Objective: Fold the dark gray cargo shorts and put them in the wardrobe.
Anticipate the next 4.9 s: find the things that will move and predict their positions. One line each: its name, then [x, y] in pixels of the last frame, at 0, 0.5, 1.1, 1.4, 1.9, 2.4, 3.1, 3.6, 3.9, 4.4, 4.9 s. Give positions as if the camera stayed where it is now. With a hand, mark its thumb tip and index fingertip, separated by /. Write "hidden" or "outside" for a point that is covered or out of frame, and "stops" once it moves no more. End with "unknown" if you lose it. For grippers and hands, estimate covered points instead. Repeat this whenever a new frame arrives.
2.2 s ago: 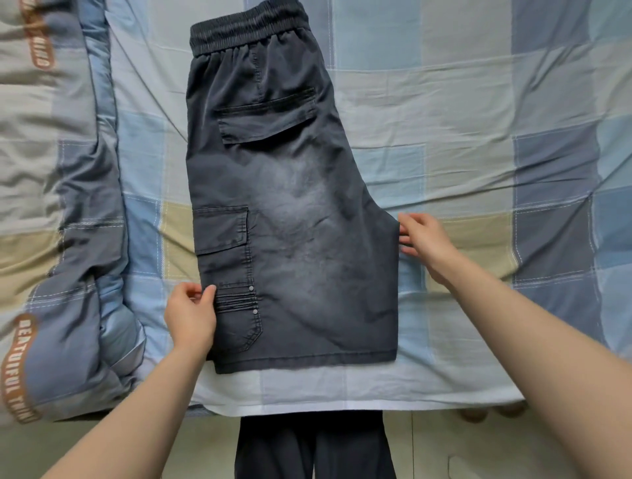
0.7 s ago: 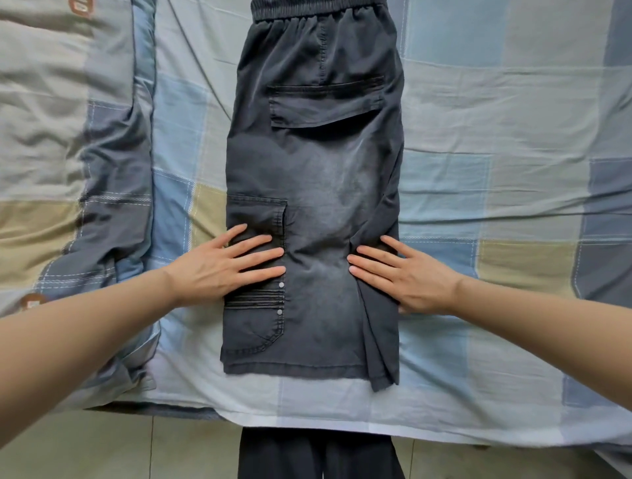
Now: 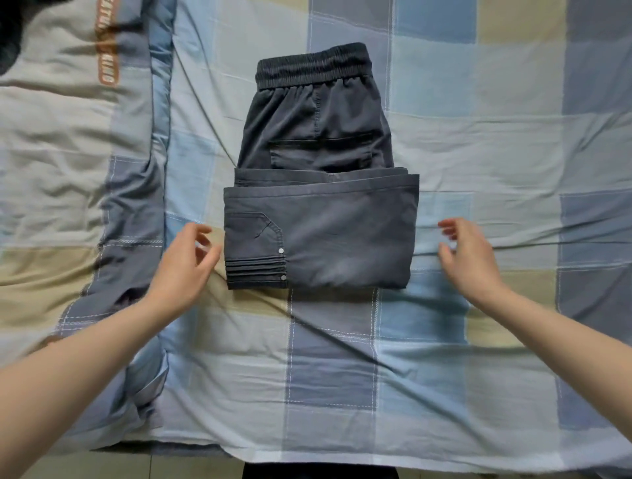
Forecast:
dark gray cargo shorts: [318, 183] [318, 181] [337, 313] [340, 240] [330, 250] [331, 253] outside hidden hidden hidden hidden
left hand: [217, 245]/[213, 234] [235, 222]/[272, 214] [249, 365]/[287, 342] [246, 252]/[261, 265] [266, 286]/[254, 279] [267, 250]/[261, 253] [317, 363]/[332, 398] unknown
right hand: [445, 246]/[440, 229] [396, 213]/[360, 212] [419, 335]/[390, 325] [428, 219]/[415, 230] [399, 237]/[401, 238] [395, 232]/[394, 236] outside unknown

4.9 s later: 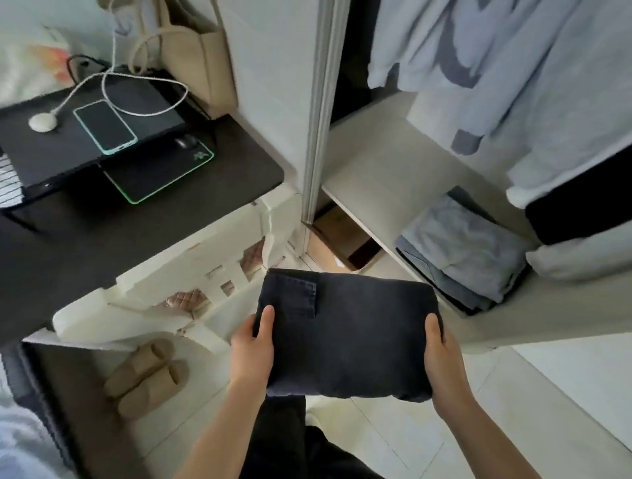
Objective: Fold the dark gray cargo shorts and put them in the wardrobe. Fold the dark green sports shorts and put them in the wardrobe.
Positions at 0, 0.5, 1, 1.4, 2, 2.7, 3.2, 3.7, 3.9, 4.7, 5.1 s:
dark gray cargo shorts: [348, 336] [411, 260] [467, 228] [461, 237] [464, 244] [469, 248] [469, 248] hidden hidden hidden hidden
left hand: [267, 304]/[278, 314] [363, 208]/[367, 219] [440, 187]/[434, 194] [427, 211]/[427, 195] [432, 252]/[445, 218] [368, 236]/[372, 222] [249, 290]/[253, 282] outside outside outside outside
right hand: [432, 312]/[424, 310] [489, 272]/[480, 280] [536, 253]/[545, 262] [498, 277]/[520, 268] [474, 271]/[501, 268] [406, 266]/[421, 256] [296, 287]/[291, 274] outside outside outside outside

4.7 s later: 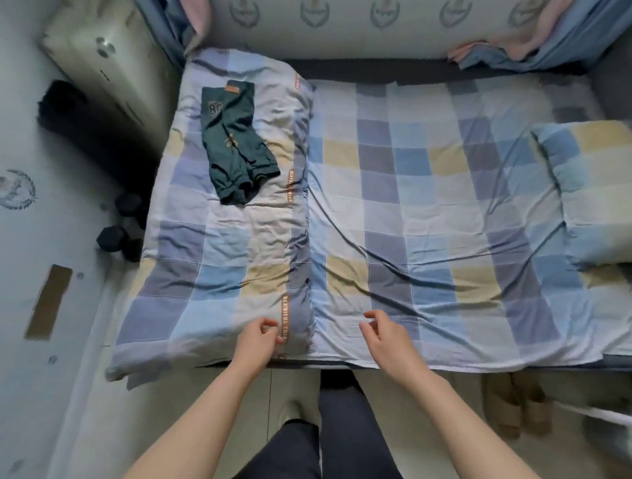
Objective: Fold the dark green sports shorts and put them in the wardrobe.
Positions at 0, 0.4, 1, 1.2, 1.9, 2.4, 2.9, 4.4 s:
dark green sports shorts: [235, 145] [235, 145] [235, 145] [235, 149] [232, 160] [247, 184] [276, 225] [438, 249]
left hand: [271, 330]/[278, 328] [264, 273]/[268, 269] [229, 203]/[224, 200] [227, 199]/[215, 193] [205, 216]/[211, 214] [214, 250]/[219, 240] [234, 288]/[230, 289] [602, 160]/[598, 173]
right hand: [362, 321]/[364, 314] [338, 227]/[341, 228] [273, 181]/[274, 187] [272, 174]/[276, 182] [262, 170]/[262, 168] [295, 211]/[295, 209] [337, 212]/[337, 207] [472, 293]/[468, 266]

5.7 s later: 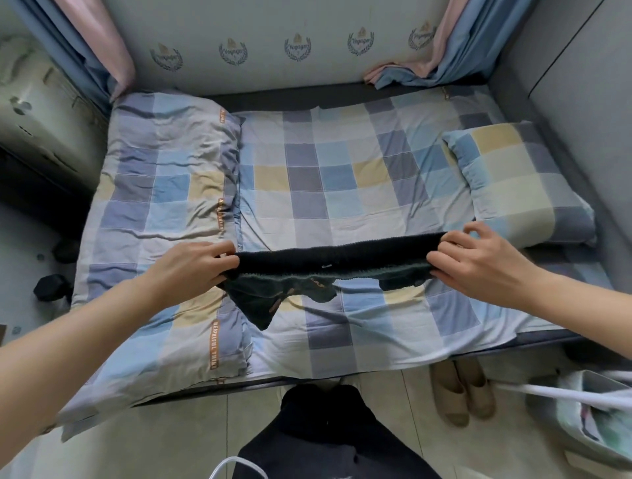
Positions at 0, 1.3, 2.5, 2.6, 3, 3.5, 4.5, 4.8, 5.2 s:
dark green sports shorts: [331, 272] [330, 318] [323, 265] [323, 266] [324, 267] [323, 266] [316, 266] [313, 269] [298, 277]
left hand: [230, 270]/[225, 267] [276, 267]/[274, 263] [263, 319]/[260, 317] [261, 318]/[258, 316] [271, 330]/[267, 302] [354, 331]/[346, 304] [366, 292]/[367, 296] [351, 300]/[351, 305] [276, 318]/[275, 316]
right hand: [434, 260]/[440, 258] [367, 257]/[371, 255] [335, 318]/[342, 318] [331, 331]/[339, 322] [351, 317]/[354, 313] [401, 291]/[401, 292] [355, 229]/[354, 224] [355, 221]/[353, 220] [294, 209]/[292, 208]

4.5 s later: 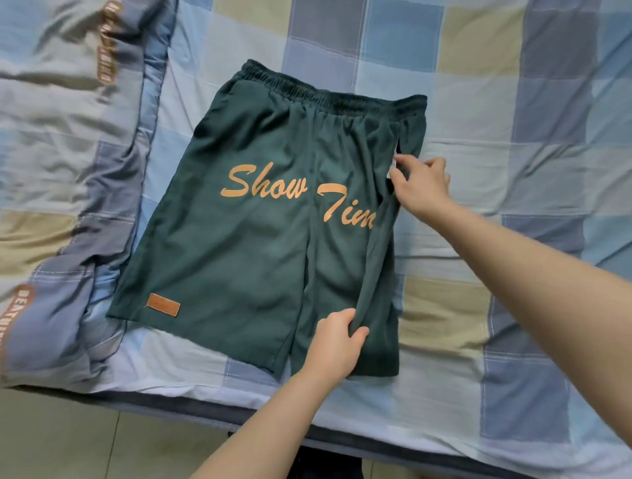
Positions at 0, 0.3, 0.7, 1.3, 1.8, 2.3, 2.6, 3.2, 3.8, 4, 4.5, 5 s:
dark green sports shorts: [286, 222] [278, 225] [241, 231] [227, 232] [233, 224] [258, 242] [264, 235] [263, 231] [261, 229] [258, 230] [253, 227] [253, 214]
left hand: [364, 324]/[362, 334] [323, 335]/[317, 346] [163, 311]/[154, 312] [120, 310]/[122, 308] [102, 309]/[109, 282] [154, 339]/[165, 343] [159, 339]/[162, 355] [223, 341]/[240, 312] [324, 406]/[333, 401] [310, 345]/[317, 319] [203, 324]/[225, 328] [179, 315]/[204, 308]
right hand: [394, 168]/[396, 155] [402, 148]/[397, 146] [265, 75]/[266, 72] [189, 92]/[183, 55] [287, 324]/[287, 323] [338, 329]/[344, 323] [357, 363]/[361, 362] [359, 295]/[351, 304] [355, 297]/[356, 302] [345, 297]/[352, 289] [323, 326]/[293, 312] [294, 307]/[292, 312]

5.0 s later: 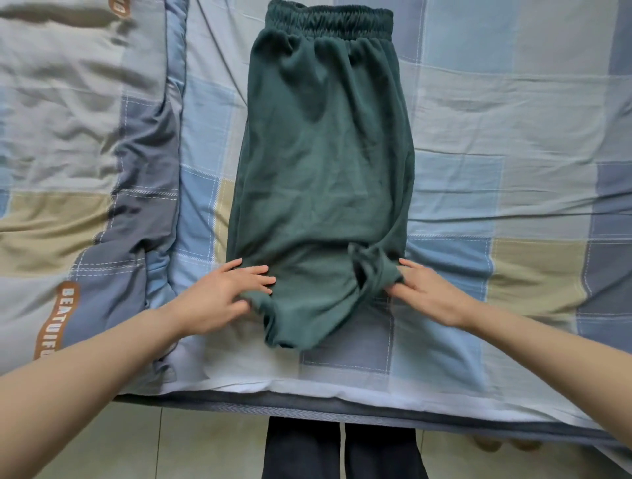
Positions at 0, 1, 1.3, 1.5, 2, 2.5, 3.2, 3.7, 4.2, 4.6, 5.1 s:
dark green sports shorts: [321, 178] [328, 143] [328, 140] [330, 163] [330, 255] [326, 221] [364, 263] hidden hidden hidden hidden
left hand: [250, 301]/[269, 290] [202, 191]/[247, 185] [241, 185]/[277, 177] [240, 212]/[275, 203] [237, 282]/[241, 273] [226, 186]/[238, 194] [235, 225]/[256, 252] unknown
right hand: [385, 282]/[374, 288] [463, 206]/[426, 180] [414, 197]/[378, 189] [422, 221]/[385, 213] [431, 262]/[421, 271] [418, 196]/[404, 207] [474, 225]/[448, 235] unknown

